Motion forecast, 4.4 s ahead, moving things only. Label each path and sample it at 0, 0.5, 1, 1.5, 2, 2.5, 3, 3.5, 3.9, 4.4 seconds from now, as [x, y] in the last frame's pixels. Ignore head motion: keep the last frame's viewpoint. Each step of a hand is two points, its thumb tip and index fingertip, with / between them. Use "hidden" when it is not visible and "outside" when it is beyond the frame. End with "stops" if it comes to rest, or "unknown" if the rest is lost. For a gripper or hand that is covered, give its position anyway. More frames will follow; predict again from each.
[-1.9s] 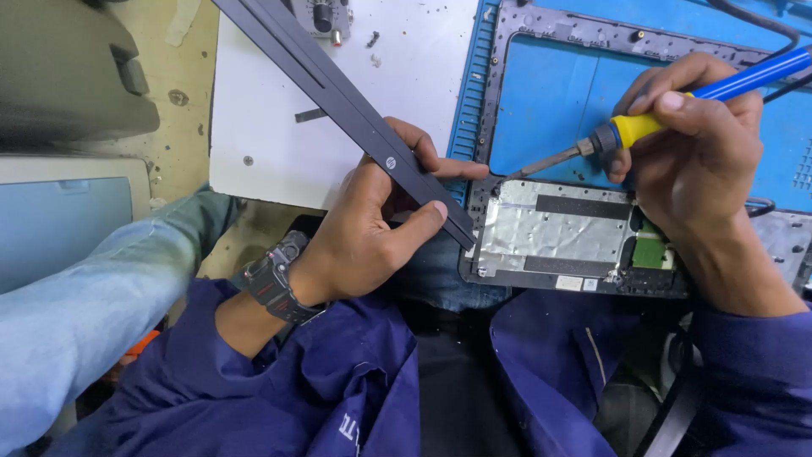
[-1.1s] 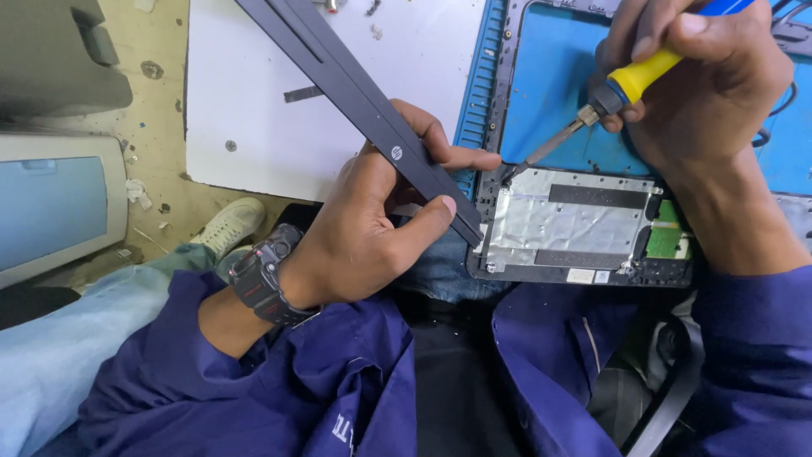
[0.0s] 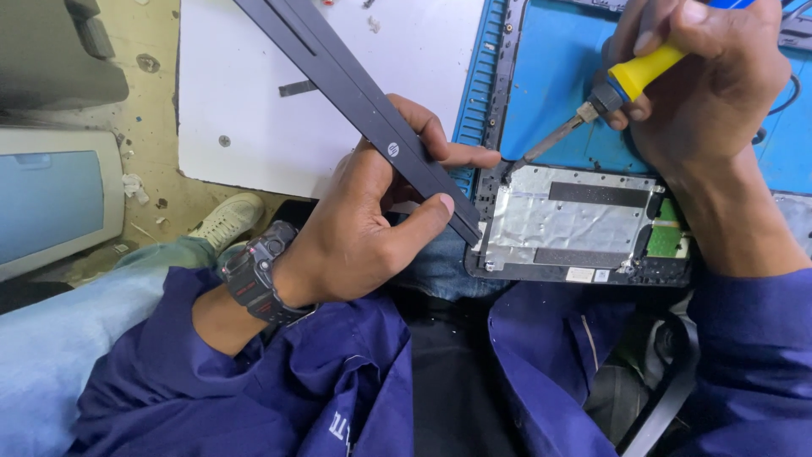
blue and yellow soldering iron: [644, 69] [649, 65] [716, 76] [648, 293] [615, 298] [645, 335] [568, 329] [561, 326] [553, 320] [581, 332]
long black plastic HP strip: [336, 84] [338, 81] [325, 76] [329, 81] [319, 79] [328, 82] [337, 90] stops
left hand: [449, 199]/[432, 164] [452, 198]/[437, 163] [442, 196]/[433, 159] [436, 202]/[428, 170] [433, 198]/[422, 164] [425, 195]/[421, 158] [423, 188]/[419, 148] [423, 187]/[420, 150] [421, 187]/[416, 153] [428, 188]/[419, 158]
right hand: [678, 23]/[647, 54] [684, 23]/[672, 43] [769, 26]/[751, 50] [641, 305]/[654, 270] [595, 314]/[607, 284] [630, 342]/[632, 316] [555, 310]/[555, 292] [545, 307]/[549, 288] [536, 301]/[543, 285] [565, 308]/[572, 294]

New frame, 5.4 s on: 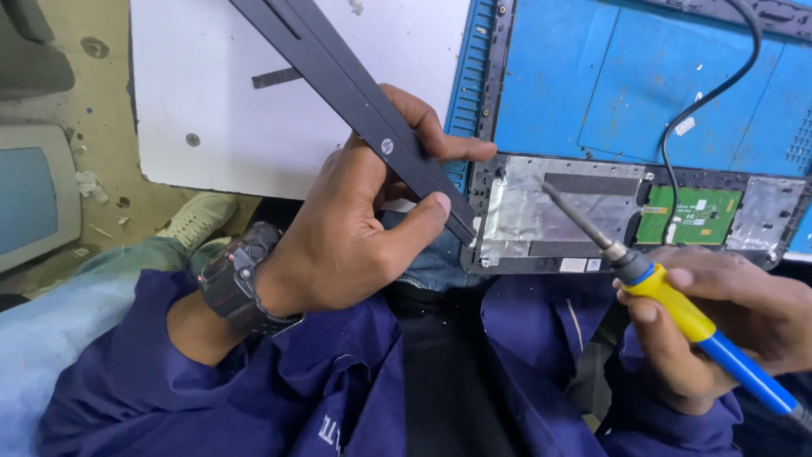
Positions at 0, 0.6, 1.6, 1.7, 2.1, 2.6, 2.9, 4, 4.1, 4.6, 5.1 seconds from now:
blue and yellow soldering iron: [670, 298] [670, 219] [660, 221] [662, 219] [667, 225] [661, 224] [666, 224] [665, 224] [663, 225] [734, 221] outside
long black plastic HP strip: [330, 81] [333, 78] [333, 61] [336, 59] [334, 59] [332, 60] [333, 58] [333, 60] [333, 61] [330, 65] [376, 106]
left hand: [444, 190]/[438, 160] [454, 196]/[440, 160] [482, 192]/[469, 152] [483, 194]/[474, 151] [481, 197]/[469, 154] [482, 196]/[472, 153] [483, 194]/[472, 153] [483, 197]/[471, 155] [483, 197]/[471, 155] [470, 199]/[460, 165] [468, 202]/[459, 173]
right hand: [661, 324]/[672, 274] [651, 225]/[658, 205] [655, 208]/[667, 210] [659, 207]/[669, 206] [658, 217]/[673, 213] [649, 215]/[669, 212] [654, 213]/[668, 210] [658, 214]/[669, 209] [653, 214]/[647, 212] [741, 244]/[757, 199] outside

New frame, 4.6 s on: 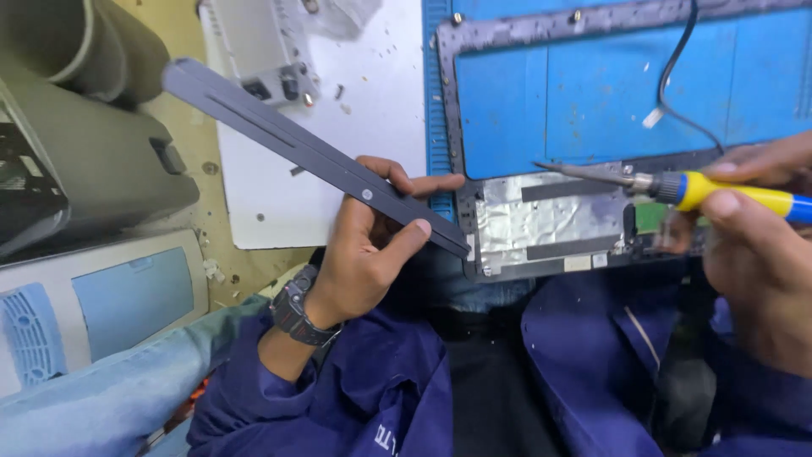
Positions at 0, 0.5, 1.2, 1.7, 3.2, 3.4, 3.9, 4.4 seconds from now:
blue and yellow soldering iron: [717, 196] outside outside outside [789, 193] [772, 197] [707, 241] [707, 250]
long black plastic HP strip: [311, 156] [347, 159] [514, 75] [537, 104] [530, 124] stops
left hand: [428, 221]/[408, 199] [428, 224]/[408, 204] [442, 168]/[443, 163] [562, 113]/[518, 85] outside outside [470, 195]/[489, 198] [474, 198]/[464, 168]
right hand: [729, 216]/[734, 171] outside outside outside outside/[766, 204] outside/[751, 213] [715, 270]/[707, 225] [691, 268]/[697, 235]

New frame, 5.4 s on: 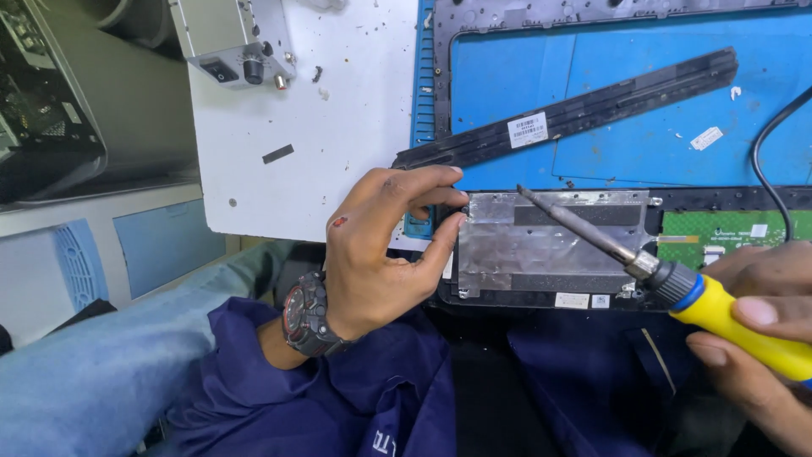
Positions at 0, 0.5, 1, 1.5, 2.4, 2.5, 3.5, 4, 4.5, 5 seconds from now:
blue and yellow soldering iron: [742, 324] [760, 286] [690, 301] [652, 286] [620, 281] [617, 280] [658, 271] [678, 282] [660, 274] [668, 267]
left hand: [459, 209]/[454, 173] [447, 217]/[440, 182] [441, 222]/[429, 196] [414, 211]/[423, 184] [425, 212]/[424, 176] [426, 212]/[423, 176] [439, 220]/[416, 179] [452, 223]/[418, 177] stops
right hand: [708, 344]/[750, 296] [718, 276]/[734, 288] [744, 325]/[738, 313] [679, 319]/[706, 262] [661, 337]/[686, 274] [648, 327]/[679, 270] [688, 291]/[698, 266] [715, 310]/[722, 271] [679, 292]/[694, 264] [696, 286]/[706, 276]

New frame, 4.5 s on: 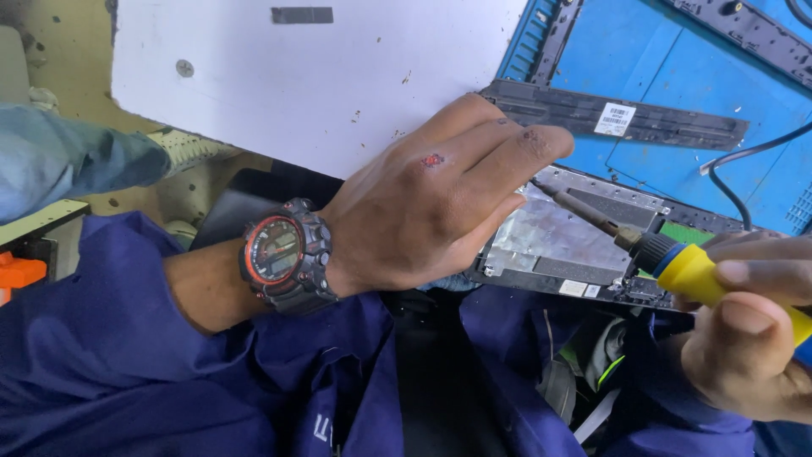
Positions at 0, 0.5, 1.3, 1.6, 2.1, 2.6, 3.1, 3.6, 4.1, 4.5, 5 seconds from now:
blue and yellow soldering iron: [710, 282] [713, 276] [720, 251] [717, 242] [715, 243] [715, 241] [755, 267] [791, 316] outside [805, 353] [784, 350]
left hand: [515, 196]/[560, 133] [516, 196]/[562, 134] [516, 192]/[559, 134] [514, 192]/[560, 137] [518, 203]/[563, 113] [516, 194]/[564, 88] [590, 170]/[644, 124] [773, 212]/outside outside outside outside
right hand: [748, 302]/[733, 276] [766, 299]/[731, 287] [727, 289]/[749, 247] [771, 248]/[743, 232] [764, 248]/[744, 237] [746, 274]/[751, 259] [744, 255]/[744, 250] [763, 307]/[795, 301] outside/[803, 307] outside/[790, 319] [806, 354]/[793, 321]

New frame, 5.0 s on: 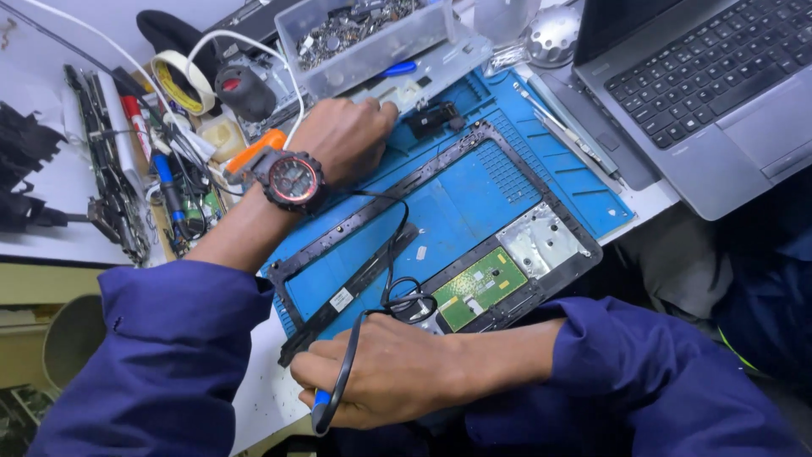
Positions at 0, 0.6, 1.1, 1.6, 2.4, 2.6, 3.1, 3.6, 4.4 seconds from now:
blue and yellow soldering iron: [322, 394] [323, 399] [324, 407] [316, 411] [314, 411] [315, 411] [317, 410] [317, 409] [336, 395]
silver metal keyboard backplate: [362, 104] [335, 108] [352, 97] [353, 109] [344, 99] [343, 98] [347, 97] [366, 122] [366, 122]
left hand: [381, 117]/[371, 131] [387, 118]/[378, 114] [367, 139]/[353, 153] [383, 119]/[389, 102] [347, 130]/[347, 123] [352, 129]/[357, 117] [365, 115]/[379, 96] [409, 159]/[406, 158] unknown
right hand: [305, 398]/[317, 380] [305, 398]/[321, 382] [307, 411]/[321, 390] [305, 414]/[322, 393] [303, 414]/[321, 392] [304, 415]/[320, 394] [303, 411]/[319, 392] [300, 411]/[315, 393] [320, 399]/[342, 381]

